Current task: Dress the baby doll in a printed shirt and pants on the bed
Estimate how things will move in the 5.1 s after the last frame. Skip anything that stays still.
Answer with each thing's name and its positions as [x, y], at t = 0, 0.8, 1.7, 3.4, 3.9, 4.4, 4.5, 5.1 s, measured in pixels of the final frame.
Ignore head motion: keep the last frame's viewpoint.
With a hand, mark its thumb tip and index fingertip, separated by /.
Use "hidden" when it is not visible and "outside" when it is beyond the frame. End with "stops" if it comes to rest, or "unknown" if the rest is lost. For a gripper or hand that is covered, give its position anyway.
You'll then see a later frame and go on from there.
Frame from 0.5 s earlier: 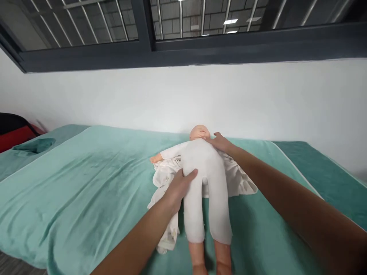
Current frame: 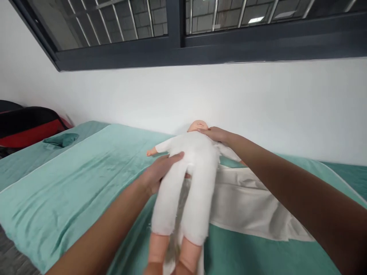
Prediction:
baby doll with white cloth body: [192, 162] [156, 158] stops
plain-looking white baby shirt: [249, 202] [249, 202] [267, 213] hidden hidden hidden hidden hidden
left hand: [186, 152]/[190, 160] [155, 166]/[153, 162] unknown
right hand: [197, 130]/[202, 136] [206, 142]/[210, 146] unknown

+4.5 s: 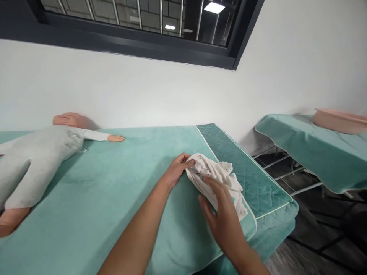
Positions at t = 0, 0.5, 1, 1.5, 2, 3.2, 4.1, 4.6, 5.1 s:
white baby shirt with teal print: [198, 171] [179, 174] [138, 172] [132, 176] [122, 180] [37, 256] [97, 211] [132, 193] [141, 179]
white baby pants with teal print: [229, 187] [203, 172] [239, 172] [211, 187] hidden [216, 183] stops
left hand: [195, 160]/[191, 162] [166, 146]/[170, 149] [107, 152]/[115, 148] [111, 158]/[116, 154] [111, 160]/[118, 153] outside/[12, 157] [3, 177]/[22, 181] [118, 170]/[120, 162] [123, 161]/[120, 153]
right hand: [202, 196]/[203, 180] [199, 150]/[203, 147] [227, 148]/[240, 138] [204, 182]/[201, 166] unknown

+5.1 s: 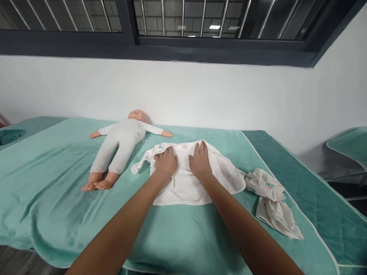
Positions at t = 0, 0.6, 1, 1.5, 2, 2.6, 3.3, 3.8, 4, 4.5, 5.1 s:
white baby shirt with teal print: [189, 176] [188, 168] [188, 166] [190, 167] [183, 166] [187, 167] [186, 166] [188, 167] [188, 167] [185, 167] [183, 167]
left hand: [175, 156]/[171, 148] [177, 164]/[180, 156] [165, 180]/[170, 175] [166, 183]/[169, 184] [147, 179]/[144, 177] [142, 159]/[143, 156] [166, 186]/[171, 184] [167, 184]/[164, 191] [166, 183]/[165, 189] [227, 189]/[225, 170] [211, 164]/[211, 172]
right hand: [191, 155]/[198, 144] [191, 157]/[191, 150] [186, 172]/[184, 162] [170, 149]/[175, 145] [172, 143]/[174, 140] [175, 149]/[171, 149] [164, 153]/[164, 145] [162, 168]/[162, 157] [197, 155]/[192, 151] [219, 160]/[225, 165] [236, 143]/[235, 143]

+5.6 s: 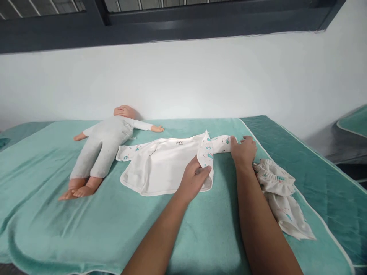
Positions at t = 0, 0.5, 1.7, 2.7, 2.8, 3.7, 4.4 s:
left hand: [211, 166]/[212, 166] [197, 148]/[198, 151] [182, 135]/[184, 134] [197, 133]/[194, 126] [193, 131]/[192, 125] [193, 135]/[191, 125] [136, 180]/[142, 169]
right hand: [231, 137]/[240, 136] [227, 139]/[232, 137] [231, 139]/[232, 130] [199, 147]/[196, 147] [198, 154]/[203, 154] [212, 148]/[211, 151] [193, 155]/[194, 147]

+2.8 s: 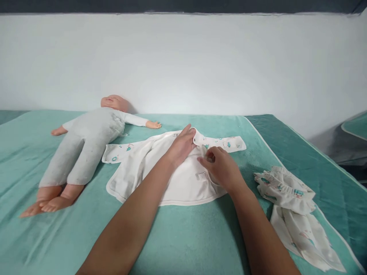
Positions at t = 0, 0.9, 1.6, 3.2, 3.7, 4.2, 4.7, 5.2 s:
baby doll with white cloth body: [92, 131] [92, 131] [92, 131] [172, 157] [178, 160] [182, 155] [184, 150] [185, 153]
white baby shirt with teal print: [173, 170] [175, 167] [175, 179] [175, 179] [175, 179] [142, 183] [147, 176] [145, 174]
left hand: [196, 130]/[194, 122] [197, 135]/[194, 123] [124, 191]/[132, 177] [151, 163]/[159, 150] [143, 168]/[156, 159] [143, 160]/[147, 155] [128, 148]/[132, 150] [119, 146]/[124, 150]
right hand: [201, 157]/[206, 158] [219, 152]/[217, 155] [195, 160]/[195, 149] unknown

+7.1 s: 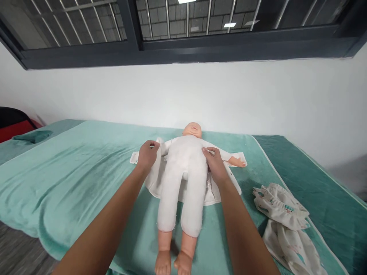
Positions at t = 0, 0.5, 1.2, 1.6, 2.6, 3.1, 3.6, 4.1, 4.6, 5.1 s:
baby doll with white cloth body: [186, 161] [186, 161] [186, 161] [186, 161] [186, 161] [186, 161] [181, 160] [177, 161] stops
white baby shirt with teal print: [157, 170] [171, 156] [169, 161] [169, 161] [174, 165] [188, 173] [205, 180] [210, 174] [213, 167] [205, 168]
left hand: [158, 144]/[159, 146] [201, 154]/[205, 159] [152, 168]/[154, 165] [136, 158]/[138, 148] [189, 153]/[186, 141] [209, 138]/[208, 135] [209, 146]/[213, 144] [203, 146]/[207, 145] [199, 152]/[201, 151] [206, 153]/[205, 148]
right hand: [203, 147]/[206, 148] [199, 151]/[202, 145] [198, 149]/[203, 146] [198, 149]/[203, 146] [198, 147]/[203, 145] [193, 150]/[197, 142] [203, 152]/[200, 154] [226, 147]/[229, 152] [243, 137]/[243, 148] [212, 140]/[208, 143]

